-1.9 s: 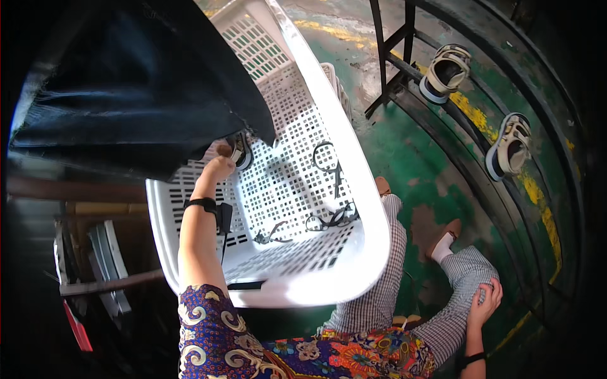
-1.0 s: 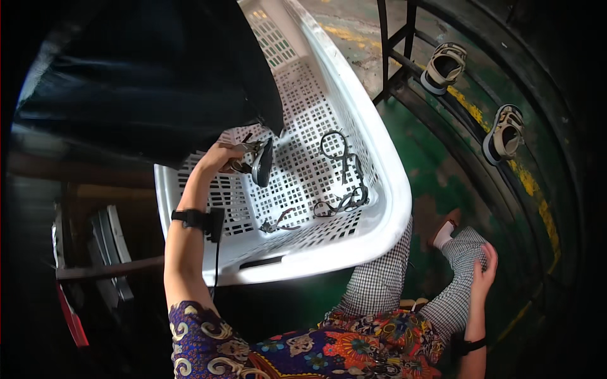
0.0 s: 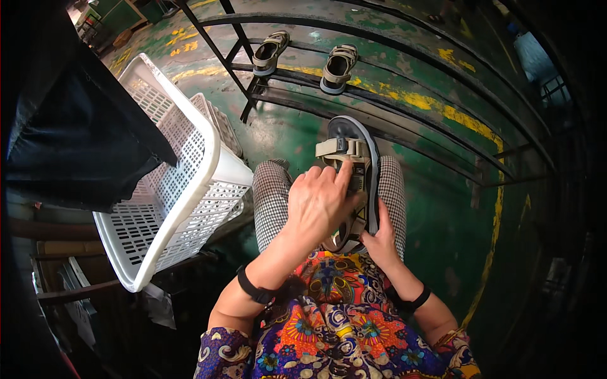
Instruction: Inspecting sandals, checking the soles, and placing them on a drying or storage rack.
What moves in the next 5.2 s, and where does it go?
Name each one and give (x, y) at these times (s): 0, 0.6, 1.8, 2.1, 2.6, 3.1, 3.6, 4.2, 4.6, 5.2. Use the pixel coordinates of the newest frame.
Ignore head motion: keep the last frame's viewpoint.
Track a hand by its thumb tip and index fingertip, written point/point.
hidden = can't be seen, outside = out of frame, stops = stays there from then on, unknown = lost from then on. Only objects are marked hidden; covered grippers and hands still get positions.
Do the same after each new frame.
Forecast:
beige strap sandal with black sole: (353, 180) (332, 225) (322, 216) (324, 214) (323, 214) (325, 214) (320, 210) (338, 191) (318, 213) (345, 188)
left hand: (351, 189)/(347, 170) (293, 200)/(300, 193) (332, 220)/(333, 207) (335, 221)/(332, 207) (336, 219)/(331, 205) (335, 220)/(330, 207) (319, 210)/(321, 195) (325, 204)/(335, 188) (347, 263)/(358, 252) (322, 214)/(318, 202)
right hand: (359, 230)/(375, 196) (353, 245)/(344, 235) (331, 186)/(342, 193) (335, 194)/(346, 199) (339, 194)/(353, 196) (338, 203)/(351, 204) (328, 206)/(328, 208) (336, 185)/(324, 201) (341, 171)/(322, 190) (303, 220)/(308, 197)

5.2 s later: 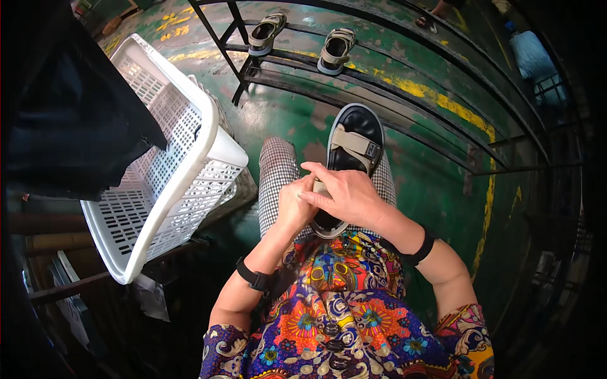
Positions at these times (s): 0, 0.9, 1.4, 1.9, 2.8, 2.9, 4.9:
beige strap sandal with black sole: (349, 163) (264, 179) (304, 142) (322, 107) (286, 35) stops
left hand: (322, 192)/(317, 180) (294, 194)/(304, 184) (293, 163)/(296, 161) (290, 163)/(289, 156) (284, 166)/(285, 159) (283, 166)/(284, 160) (133, 175)/(135, 177)
right hand: (307, 195)/(310, 172) (322, 204)/(315, 192) (325, 205)/(338, 161) (340, 145)/(341, 135) (307, 90)/(310, 84) (309, 102)/(310, 96) unknown

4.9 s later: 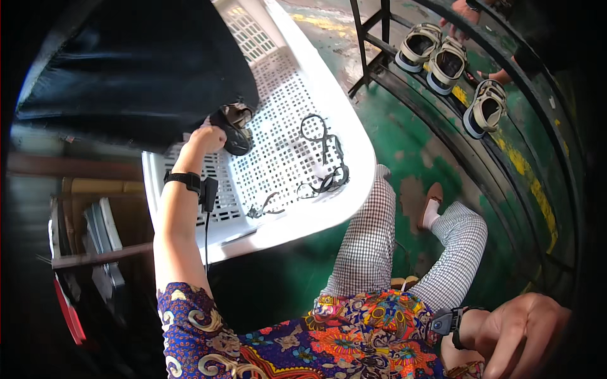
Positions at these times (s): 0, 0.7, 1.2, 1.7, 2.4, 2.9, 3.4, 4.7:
beige strap sandal with black sole: (233, 128) (257, 133) (217, 150) (332, 314) (411, 316) (412, 312) (425, 321) (415, 296)
left hand: (219, 141)/(220, 143) (240, 148)/(237, 140) (176, 145)/(178, 140) (199, 240)/(202, 225) (383, 251)/(390, 248) (407, 257)/(408, 247) (415, 261)/(415, 251) (407, 240)/(408, 235)

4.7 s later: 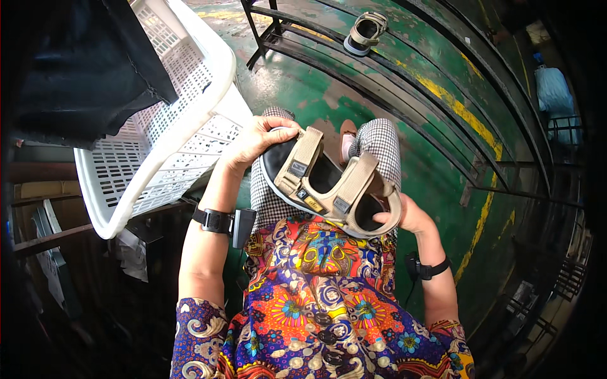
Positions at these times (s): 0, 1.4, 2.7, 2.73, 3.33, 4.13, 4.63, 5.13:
beige strap sandal with black sole: (329, 185) (382, 140) outside stops
left hand: (297, 131)/(301, 132) (281, 143)/(289, 141) (286, 146)/(296, 143) (287, 145)/(297, 142) (286, 144)/(294, 141) (270, 135)/(274, 126) (216, 94)/(213, 83) (216, 100)/(213, 85)
right hand: (375, 215)/(370, 184) (382, 170)/(362, 165) outside outside (369, 140)/(368, 132) (367, 139)/(366, 135) (375, 139)/(375, 132) (376, 137)/(376, 132)

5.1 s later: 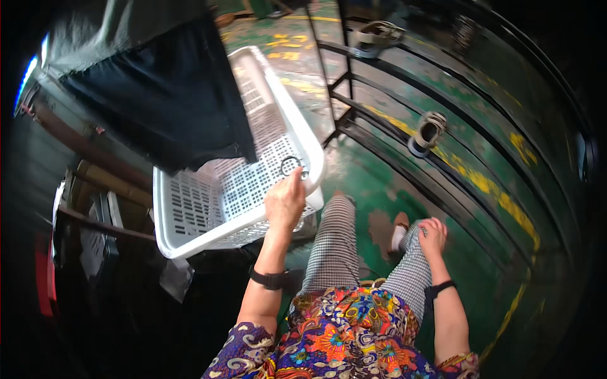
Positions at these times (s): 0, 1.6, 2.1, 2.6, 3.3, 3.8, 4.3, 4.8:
right hand: (421, 231)/(421, 227) (411, 226)/(411, 226) (416, 226)/(416, 226) (419, 228)/(420, 228) (423, 232)/(424, 228) (409, 237)/(421, 224) (415, 240)/(434, 224) (414, 237)/(432, 223)

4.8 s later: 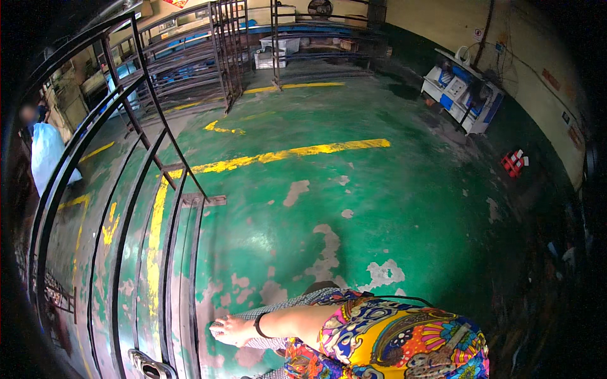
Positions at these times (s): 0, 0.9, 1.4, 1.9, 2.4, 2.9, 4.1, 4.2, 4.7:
beige strap sandal with black sole: hidden outside outside outside outside hidden (250, 362) (251, 365) (252, 356)
left hand: (218, 339)/(218, 337) outside unknown
right hand: (239, 344)/(217, 337) (244, 332)/(222, 328) (235, 316)/(217, 314) (238, 322)/(219, 322) (238, 329)/(220, 330) outside (277, 348)/(255, 342) (277, 354)/(254, 348) (278, 342)/(256, 342)

